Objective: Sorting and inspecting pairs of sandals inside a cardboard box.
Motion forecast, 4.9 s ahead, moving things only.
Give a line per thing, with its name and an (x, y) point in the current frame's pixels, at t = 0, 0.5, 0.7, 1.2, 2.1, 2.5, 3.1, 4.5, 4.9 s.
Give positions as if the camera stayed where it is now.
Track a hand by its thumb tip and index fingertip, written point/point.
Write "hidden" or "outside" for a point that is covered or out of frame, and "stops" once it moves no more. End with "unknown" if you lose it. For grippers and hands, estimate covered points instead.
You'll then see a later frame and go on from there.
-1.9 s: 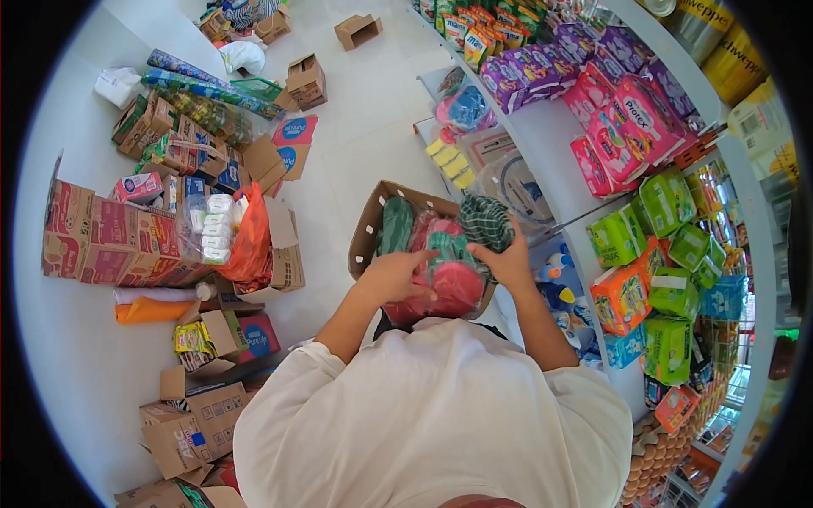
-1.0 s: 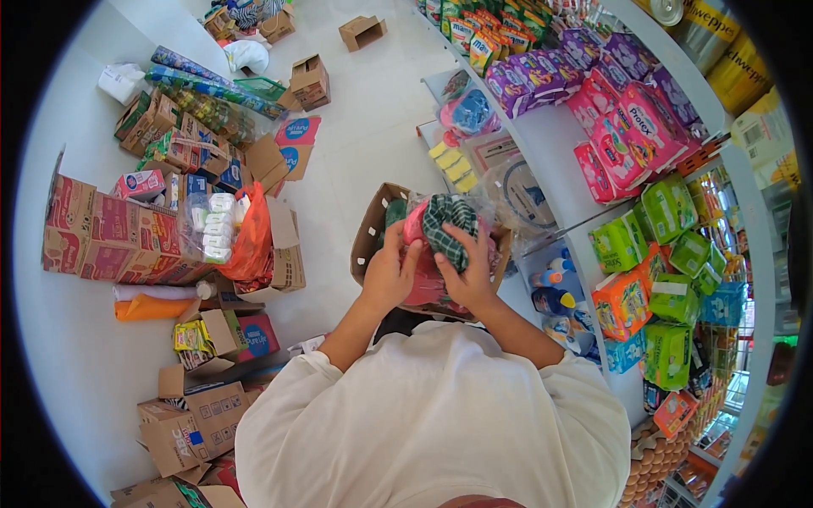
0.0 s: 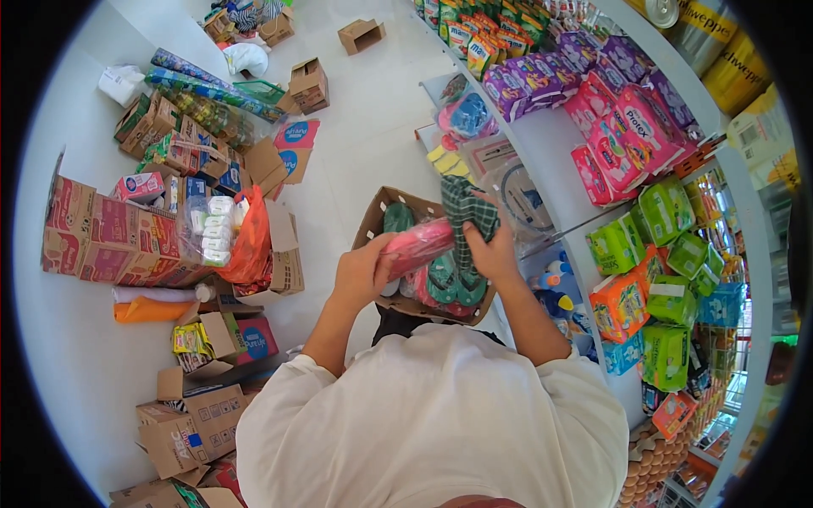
green checked cloth: (467, 213) (469, 223) (420, 276) (422, 266) (497, 217) (431, 248) (456, 208) (418, 301) (477, 224)
pink sandals in plastic wrap: (418, 248) (406, 245) (408, 215) (408, 198) (406, 238) (406, 225) (414, 239) (430, 251) (411, 228)
left hand: (392, 255)/(392, 234) (385, 223)/(377, 211) (396, 187)/(384, 180) (400, 157)/(382, 153) (364, 224)/(356, 215) (373, 221)/(364, 210) (385, 245)/(387, 231) (398, 239)/(389, 227) (378, 232)/(364, 206)
right hand: (466, 225)/(471, 195) (473, 242)/(481, 209) (441, 292)/(419, 279) (433, 290)/(418, 278) (492, 228)/(511, 209) (440, 267)/(448, 237) (457, 244)/(467, 194) (431, 316)/(414, 312) (469, 253)/(485, 222)

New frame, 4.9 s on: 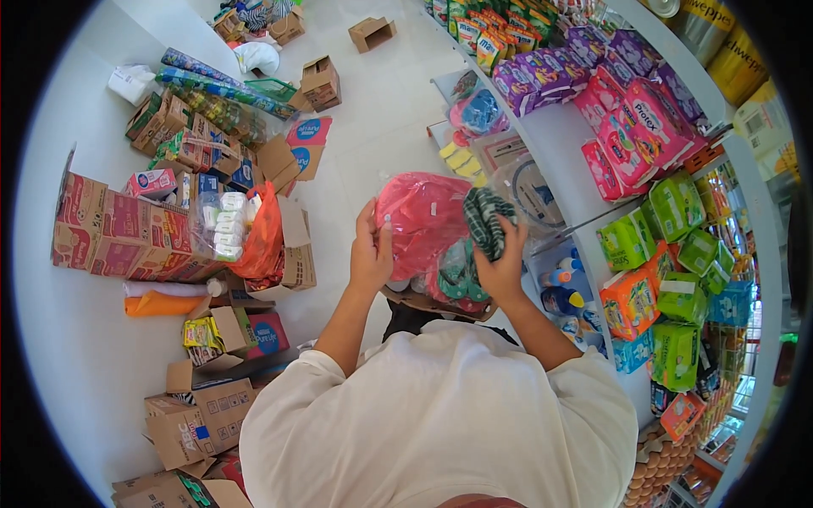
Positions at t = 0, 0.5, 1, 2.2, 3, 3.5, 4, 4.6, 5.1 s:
green checked cloth: (486, 218) (506, 195) (430, 208) (354, 211) (380, 215) (438, 261) (419, 239) (418, 179) (424, 152)
pink sandals in plastic wrap: (420, 222) (408, 240) (433, 266) (424, 244) (464, 253) stops
left hand: (388, 226)/(374, 200) (394, 247)/(395, 219) (420, 249)/(418, 229) (369, 241)/(347, 224) (393, 241)/(372, 221) (429, 274)/(425, 262) (421, 259)/(406, 223) (420, 191)/(412, 174) (425, 159)/(419, 149)
right hand: (478, 247)/(495, 216) (499, 212)/(524, 186) (462, 201)/(472, 183) (421, 283)/(413, 242) (455, 299)/(446, 270) (444, 270)/(454, 228) (427, 249)/(426, 213) (457, 141)/(457, 143) (487, 133)/(481, 137)

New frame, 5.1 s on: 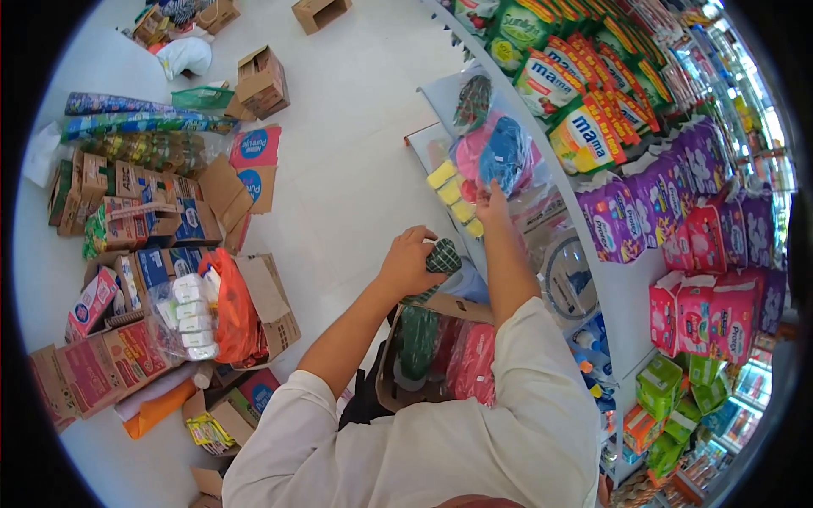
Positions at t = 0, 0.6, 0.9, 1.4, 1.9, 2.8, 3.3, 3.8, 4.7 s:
green checked cloth: (440, 260) (439, 272) (448, 313) (463, 450) (489, 464) (538, 445) (539, 479) (541, 457) (514, 475)
blue sandals in plastic wrap: (503, 155) (475, 196) (467, 286) (490, 463) (512, 476) (511, 469) outside outside (512, 493)
left hand: (444, 273)/(432, 254) (439, 293)/(429, 249) (444, 327)/(431, 268) (486, 434)/(472, 406) (482, 446)/(474, 434) (488, 442)/(476, 427) (514, 483)/(499, 460) (520, 484)/(514, 454) (498, 459)/(462, 448)
right hand: (498, 177)/(489, 179) (481, 217)/(498, 203) (478, 309)/(488, 284) (496, 430)/(486, 420) (510, 469)/(542, 452) (524, 452)/(548, 437) (522, 490)/(562, 458) (528, 464)/(558, 441) (510, 474)/(531, 469)

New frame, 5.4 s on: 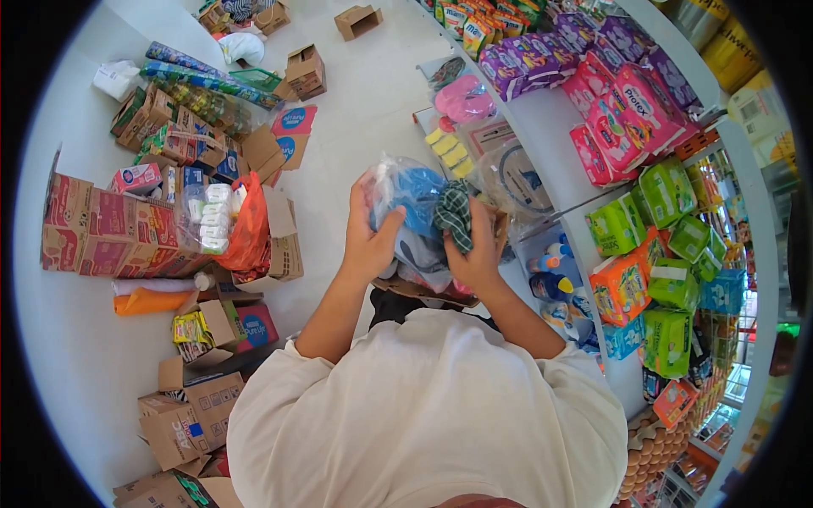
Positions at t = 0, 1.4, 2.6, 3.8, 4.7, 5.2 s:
green checked cloth: (455, 212) (462, 262) (492, 173) (435, 212) (461, 210) (457, 219)
blue sandals in plastic wrap: (413, 213) (447, 201) (420, 204) (395, 226) (409, 220) (407, 232)
left hand: (399, 209)/(379, 168) (405, 232)/(423, 190) (389, 217)/(378, 189) (384, 236)/(384, 213) (371, 240)/(356, 197) (411, 243)/(405, 212)
right hand: (449, 233)/(466, 196) (454, 265)/(462, 242) (487, 172)/(501, 145) (435, 236)/(429, 189) (465, 233)/(452, 188) (452, 243)/(446, 195)

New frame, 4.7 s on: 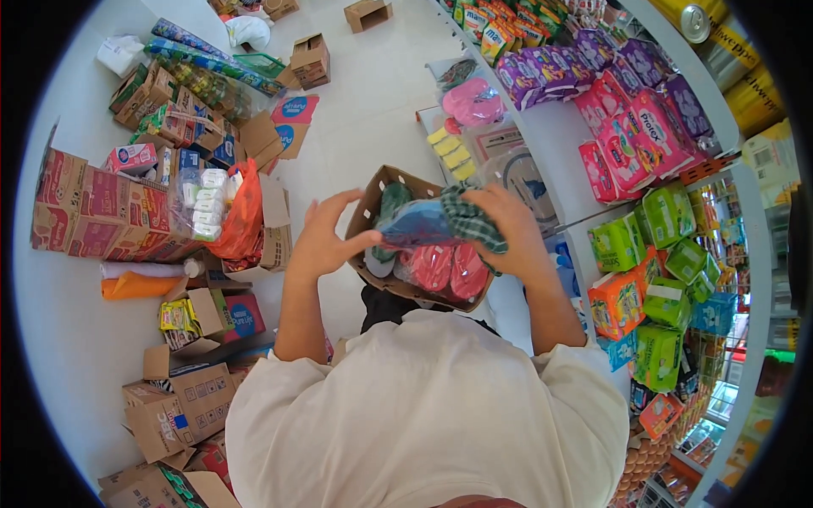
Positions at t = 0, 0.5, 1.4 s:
left hand: (378, 242)/(364, 197) (418, 249)/(415, 216) (436, 245)/(426, 210)
right hand: (474, 241)/(466, 196) (461, 251)/(461, 203) (456, 251)/(459, 203)

